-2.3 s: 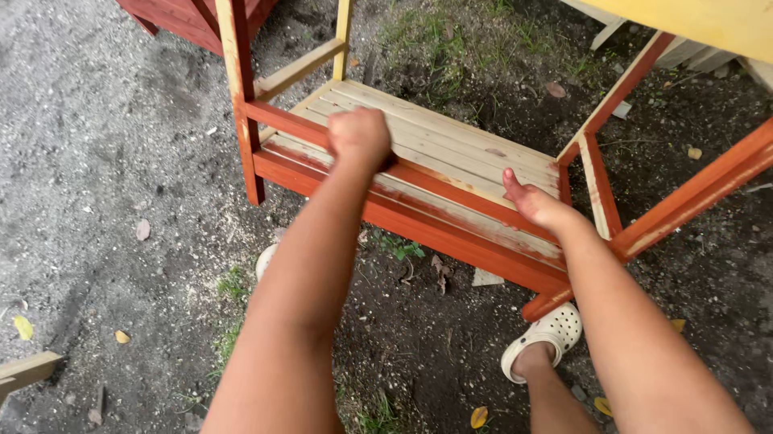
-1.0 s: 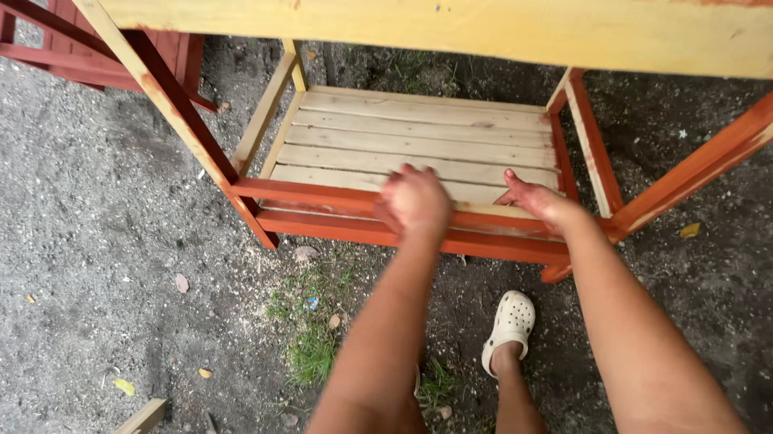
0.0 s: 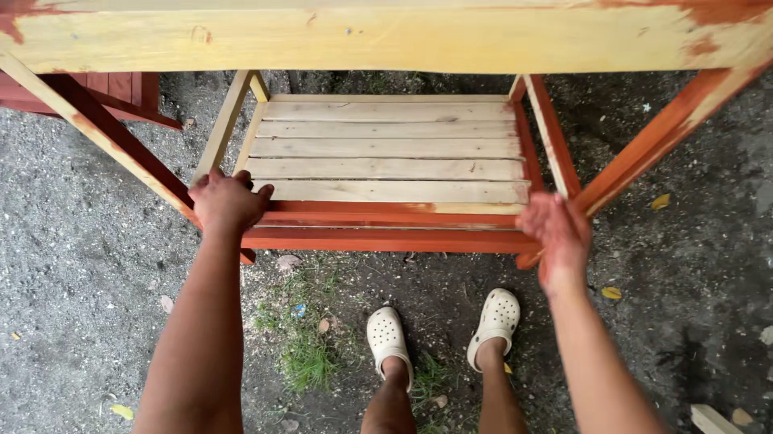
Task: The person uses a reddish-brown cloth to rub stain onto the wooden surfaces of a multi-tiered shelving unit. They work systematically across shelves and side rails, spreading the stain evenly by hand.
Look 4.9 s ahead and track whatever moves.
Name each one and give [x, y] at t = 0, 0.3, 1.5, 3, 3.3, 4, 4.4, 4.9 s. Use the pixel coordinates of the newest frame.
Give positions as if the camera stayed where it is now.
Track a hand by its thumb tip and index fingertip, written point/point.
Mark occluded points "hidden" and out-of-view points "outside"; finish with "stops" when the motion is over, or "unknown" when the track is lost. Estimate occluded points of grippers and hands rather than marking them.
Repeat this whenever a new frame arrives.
reddish-brown staining cloth: [242, 190] [355, 197] [455, 206] [238, 195] [257, 202] [463, 202] [303, 200] [191, 194]
left hand: [271, 188]/[248, 182] [373, 190]/[359, 183] [490, 192]/[480, 179] [254, 194]/[233, 180] [266, 195]/[251, 184] [498, 196]/[492, 182] [314, 193]/[301, 180] [234, 189]/[227, 172]
right hand: [551, 197]/[530, 201] [547, 240]/[529, 233] [538, 239]/[532, 218] [542, 254]/[547, 225] [536, 262]/[537, 233] [553, 257]/[544, 232] [516, 242]/[508, 218] [485, 231]/[478, 205]

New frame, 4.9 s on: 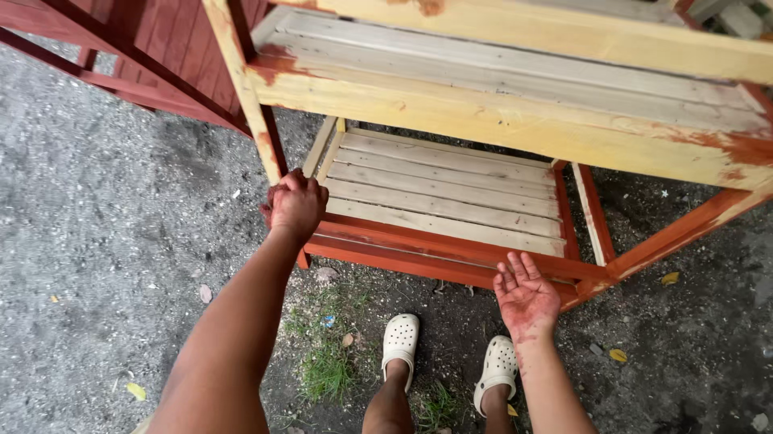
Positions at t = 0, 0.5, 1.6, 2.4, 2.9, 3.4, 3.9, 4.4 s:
reddish-brown staining cloth: [278, 203] [259, 152] [596, 271] [596, 260] [649, 149] [578, 147] [310, 111] [421, 113]
left hand: [313, 204]/[310, 189] [296, 162]/[293, 149] [581, 248]/[576, 253] [587, 241]/[583, 240] [677, 144]/[637, 109] [599, 172]/[619, 149] [325, 99]/[282, 85] [449, 102]/[420, 85]
right hand: [528, 278]/[523, 255] [517, 265]/[512, 242] [665, 335]/[657, 310] [693, 300]/[687, 275] [663, 239]/[634, 221] [692, 183]/[640, 173] [648, 153]/[571, 140] [608, 140]/[531, 120]

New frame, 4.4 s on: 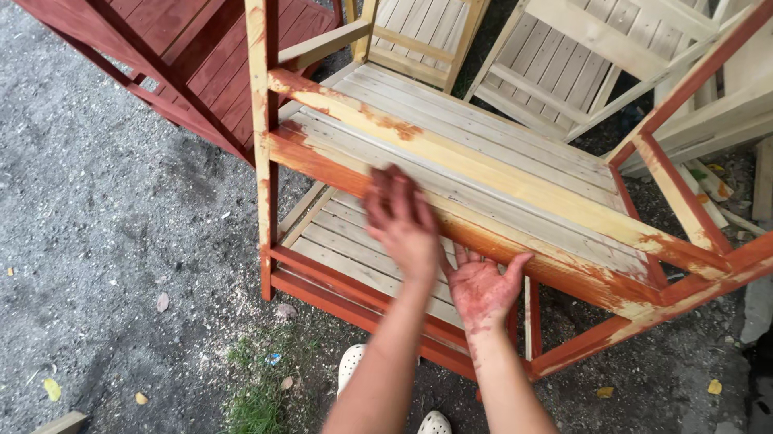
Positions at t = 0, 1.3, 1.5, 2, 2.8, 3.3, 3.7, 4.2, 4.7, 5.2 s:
reddish-brown staining cloth: [396, 199] [309, 181] [346, 200] [336, 186] [282, 170] [463, 236] [476, 240] [269, 154] [362, 188] [539, 269]
left hand: [420, 196]/[400, 178] [291, 164]/[272, 160] [335, 182]/[314, 178] [332, 168]/[309, 162] [264, 141]/[247, 139] [497, 243]/[479, 219] [485, 268]/[508, 256] [283, 157]/[271, 137] [370, 220]/[398, 219] [563, 318]/[585, 308]
right hand: [535, 257]/[485, 225] [538, 255]/[493, 228] [541, 257]/[492, 236] [537, 266]/[489, 240] [567, 290]/[513, 256] [636, 331]/[570, 282] [644, 332]/[568, 286] [624, 346]/[576, 294] [628, 352]/[585, 292] [647, 364]/[598, 302]

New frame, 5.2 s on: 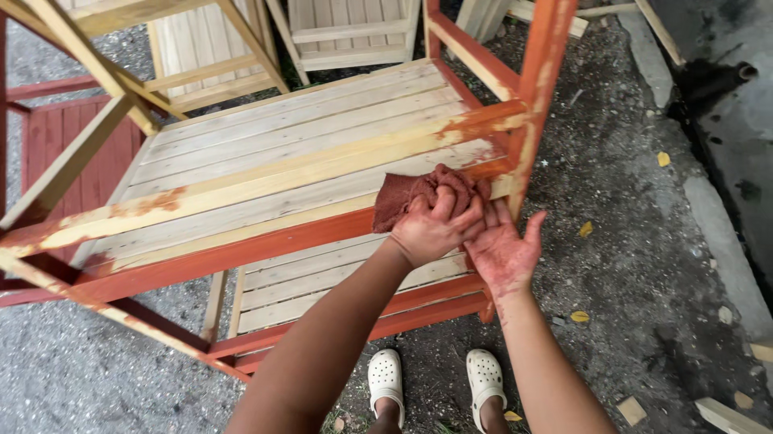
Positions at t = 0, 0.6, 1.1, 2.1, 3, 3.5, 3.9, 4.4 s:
reddish-brown staining cloth: [417, 199] [350, 216] [455, 188] [406, 204] [456, 186] [207, 252] [185, 245] [398, 201]
left hand: [463, 224]/[473, 203] [377, 245]/[397, 226] [496, 223]/[509, 207] [442, 234]/[454, 221] [503, 212]/[513, 192] [244, 259]/[238, 243] [215, 248]/[182, 222] [441, 196]/[427, 179]
right hand: [549, 210]/[489, 185] [553, 213]/[482, 188] [535, 216]/[484, 191] [536, 211]/[476, 184] [548, 210]/[495, 186] [566, 203]/[498, 178] [552, 202]/[490, 183] [535, 201]/[477, 181]

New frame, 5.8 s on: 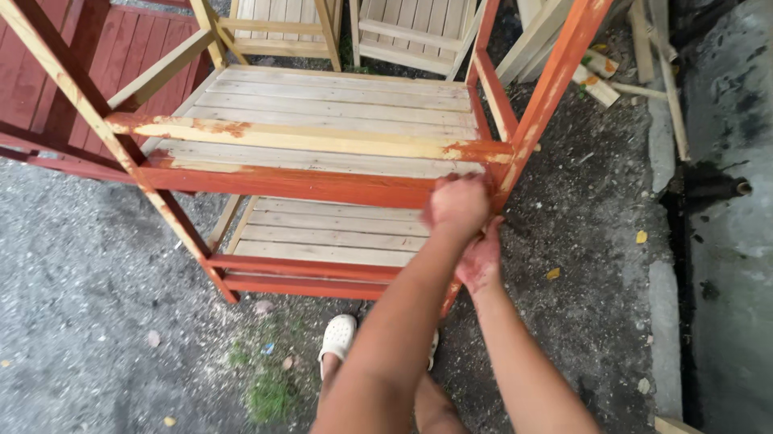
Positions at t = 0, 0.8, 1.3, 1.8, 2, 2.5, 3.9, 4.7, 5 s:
reddish-brown staining cloth: [459, 197] [242, 186] [177, 178] [292, 186] [230, 187] [263, 188] [173, 199] [337, 209] [427, 214]
left hand: [480, 197]/[478, 190] [257, 182]/[261, 171] [181, 176]/[187, 174] [294, 185]/[310, 168] [229, 176]/[234, 172] [261, 175]/[263, 185] [176, 171]/[181, 171] [327, 175]/[328, 166] [428, 184]/[424, 176]
right hand: [503, 219]/[469, 207] [485, 219]/[448, 210] [418, 221]/[389, 216] [400, 208]/[375, 211] [406, 217]/[382, 218] [430, 218]/[406, 217] [425, 226]/[403, 221] [458, 223]/[434, 221] [506, 234]/[478, 228]

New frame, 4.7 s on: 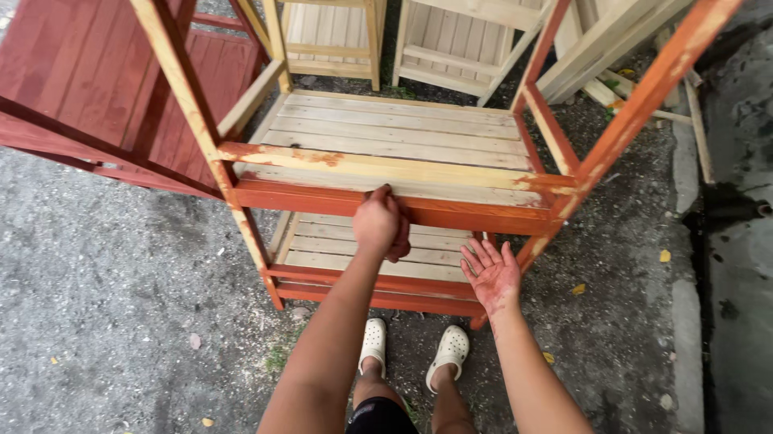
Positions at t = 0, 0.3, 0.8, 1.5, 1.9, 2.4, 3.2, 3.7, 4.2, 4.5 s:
reddish-brown staining cloth: [396, 227] [479, 233] [552, 227] [520, 244] [507, 161] [507, 180] [247, 156] [267, 200] [252, 167] [299, 175]
left hand: [389, 196]/[388, 187] [481, 206]/[476, 198] [532, 190]/[533, 188] [483, 219]/[509, 209] [512, 185]/[513, 134] [518, 191]/[518, 162] [262, 163]/[253, 130] [253, 205]/[228, 193] [237, 149]/[225, 158] [293, 163]/[268, 163]
right hand: [508, 243]/[482, 240] [552, 255]/[523, 248] [621, 261]/[585, 253] [591, 232]/[558, 224] [551, 221]/[524, 215] [570, 217]/[557, 210] [476, 172]/[473, 167] [359, 152]/[358, 145] [348, 157]/[357, 159] [343, 156]/[353, 160]

